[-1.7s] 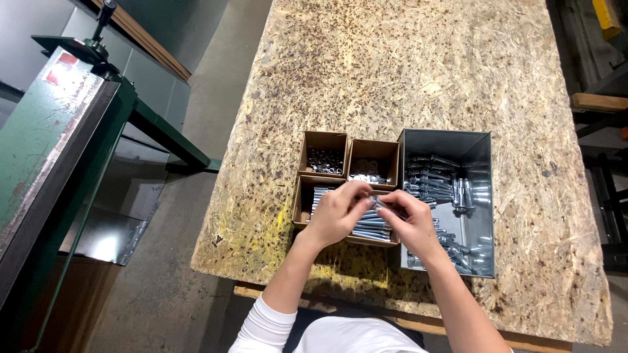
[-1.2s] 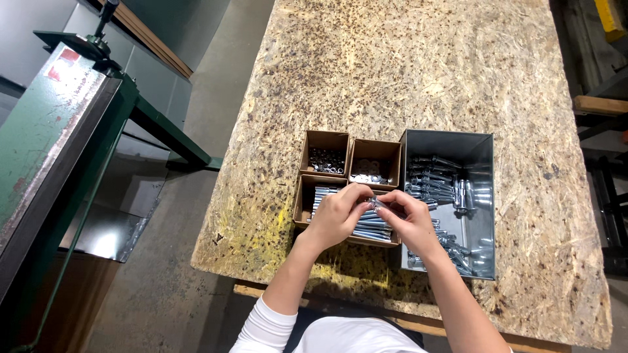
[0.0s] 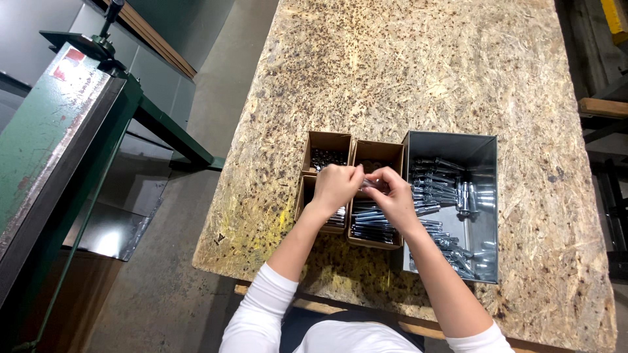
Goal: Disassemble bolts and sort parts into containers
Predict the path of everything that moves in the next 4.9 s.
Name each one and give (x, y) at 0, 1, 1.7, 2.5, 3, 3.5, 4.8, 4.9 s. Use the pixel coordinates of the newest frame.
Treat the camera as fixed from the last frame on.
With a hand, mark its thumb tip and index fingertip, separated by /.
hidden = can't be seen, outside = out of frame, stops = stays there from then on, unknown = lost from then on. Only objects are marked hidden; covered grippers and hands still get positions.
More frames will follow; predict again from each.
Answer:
steel anchor bolt: (377, 186) (392, 174) (418, 167) (403, 177) (393, 185) (390, 196) (379, 217) hidden
flat steel washer: (367, 183) (384, 168) hidden hidden hidden hidden hidden hidden
steel anchor sleeve: hidden (390, 173) (416, 164) (398, 172) (337, 179) (326, 186) hidden hidden
left hand: (364, 168)/(352, 186) (345, 144)/(344, 148) (382, 171)/(388, 165) (396, 175)/(401, 167) (328, 179)/(326, 180) (328, 187)/(320, 196) (351, 208)/(348, 212) (350, 207)/(347, 211)
right hand: (364, 189)/(367, 177) (384, 179)/(388, 167) (419, 172)/(416, 162) (402, 180)/(401, 165) (394, 190)/(394, 177) (396, 205)/(390, 189) (384, 228)/(379, 228) (383, 229)/(380, 228)

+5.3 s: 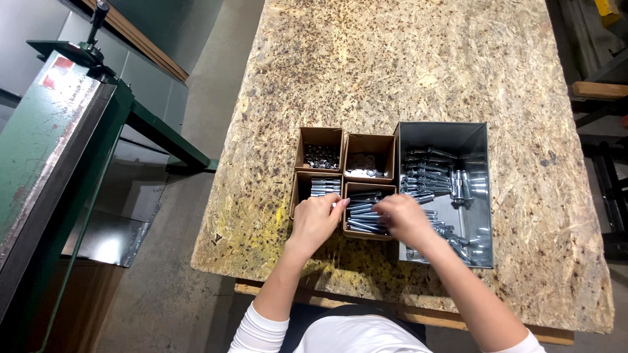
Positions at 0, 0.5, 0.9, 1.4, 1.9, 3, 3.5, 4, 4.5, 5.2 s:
steel anchor bolt: hidden hidden hidden hidden (407, 197) (393, 217) (385, 209) (386, 209) (389, 200) (389, 197)
small hex nut: hidden hidden hidden hidden (395, 193) (387, 215) (376, 205) (374, 205) (374, 197) (369, 195)
flat steel washer: hidden hidden hidden hidden (399, 194) hidden hidden (377, 207) (378, 198) (374, 195)
left hand: (342, 201)/(341, 205) (352, 204)/(354, 207) (368, 207)/(373, 207) (375, 212)/(380, 215) (388, 199)/(394, 185) (391, 200)/(380, 207) (374, 187)/(364, 218) (369, 195)/(370, 199) (364, 187)/(366, 195) (370, 194)/(367, 191)
right hand: (382, 220)/(377, 218) (452, 189)/(442, 179) (436, 212)/(434, 206) (413, 218)/(418, 213) (410, 206)/(402, 200) (393, 218)/(386, 214) (382, 214)/(379, 209) (387, 211)/(382, 206) (389, 207)/(385, 198) (379, 203)/(381, 192)

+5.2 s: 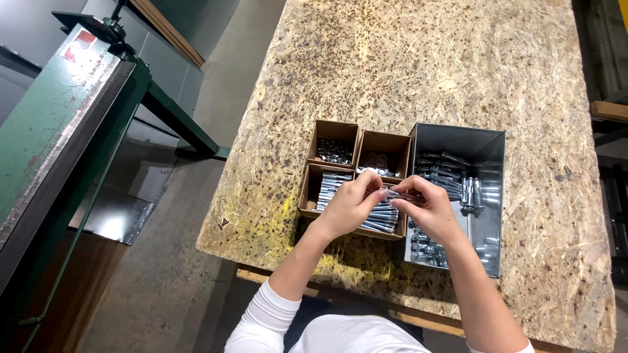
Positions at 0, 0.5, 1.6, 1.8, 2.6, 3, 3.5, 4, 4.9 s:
steel anchor bolt: (402, 197) (394, 193) (376, 196) (376, 195) (392, 183) (403, 168) (408, 166) (433, 170) (382, 185)
small hex nut: (383, 193) (379, 188) (367, 189) (368, 189) hidden hidden hidden hidden hidden
flat steel washer: (387, 194) (383, 190) (369, 192) (370, 191) (386, 178) (397, 163) (403, 159) hidden hidden
steel anchor sleeve: (399, 197) (392, 193) hidden hidden (391, 183) (402, 168) (407, 166) (431, 168) (373, 181)
left hand: (383, 193)/(381, 190) (376, 186)/(375, 185) (366, 180)/(360, 188) (364, 187)/(364, 184) (331, 146)/(329, 144) (392, 157)/(401, 132) (400, 163)/(405, 150) (398, 162)/(399, 150) (363, 177)/(356, 176)
right hand: (391, 203)/(394, 192) (385, 200)/(386, 187) (367, 200)/(363, 192) (371, 195)/(366, 189) (390, 187)/(386, 180) (402, 170)/(397, 162) (407, 167)/(400, 161) (435, 171)/(428, 166) (386, 173)/(380, 179)

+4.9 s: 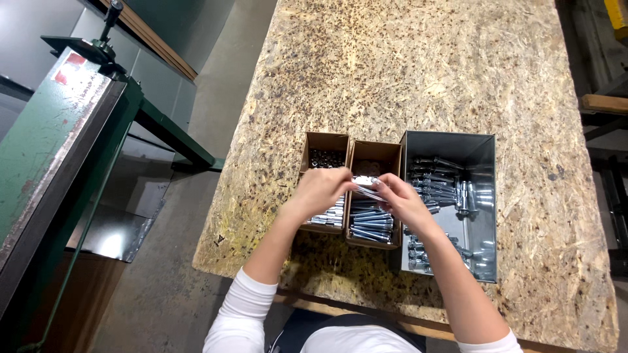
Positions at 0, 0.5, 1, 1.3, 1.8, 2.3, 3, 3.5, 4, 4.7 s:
steel anchor bolt: (374, 195) (396, 188) (393, 190) (384, 196) (373, 216) hidden hidden hidden hidden hidden
steel anchor sleeve: (365, 191) (319, 186) hidden hidden hidden hidden hidden hidden hidden hidden
anchor bolt with sleeve and washer: hidden hidden hidden hidden hidden hidden (453, 255) (428, 213) (385, 227) (374, 216)
small hex nut: hidden hidden hidden hidden hidden hidden hidden hidden (372, 222) (358, 213)
left hand: (355, 187)/(349, 187) (323, 189)/(315, 193) (328, 198)/(317, 189) (337, 195)/(334, 195) (345, 225)/(347, 228) (354, 228)/(356, 232) (374, 244)/(374, 245) (379, 234)/(385, 221) (373, 219)/(372, 217) (357, 199)/(347, 222)
right hand: (377, 183)/(372, 189) (404, 189)/(398, 189) (398, 199)/(394, 190) (388, 203)/(383, 192) (378, 234)/(376, 228) (448, 233)/(448, 227) (462, 265)/(450, 251) (432, 224)/(430, 201) (380, 232)/(376, 220) (369, 223)/(367, 213)

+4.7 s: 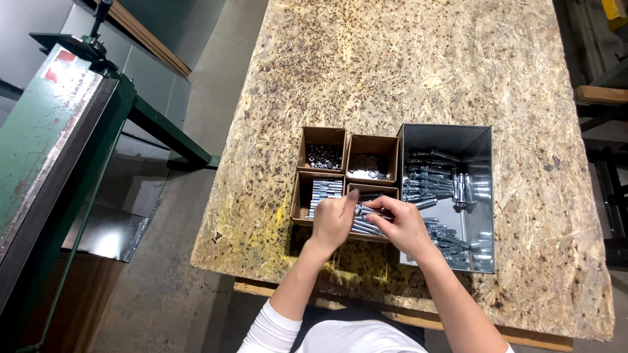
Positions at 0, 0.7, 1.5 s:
anchor bolt with sleeve and washer: (373, 212) (376, 216) (378, 190)
left hand: (356, 195)/(346, 218) (363, 205)/(357, 212) (335, 153)/(323, 163)
right hand: (368, 219)/(366, 208) (372, 224)/(369, 214) (374, 197)/(378, 184)

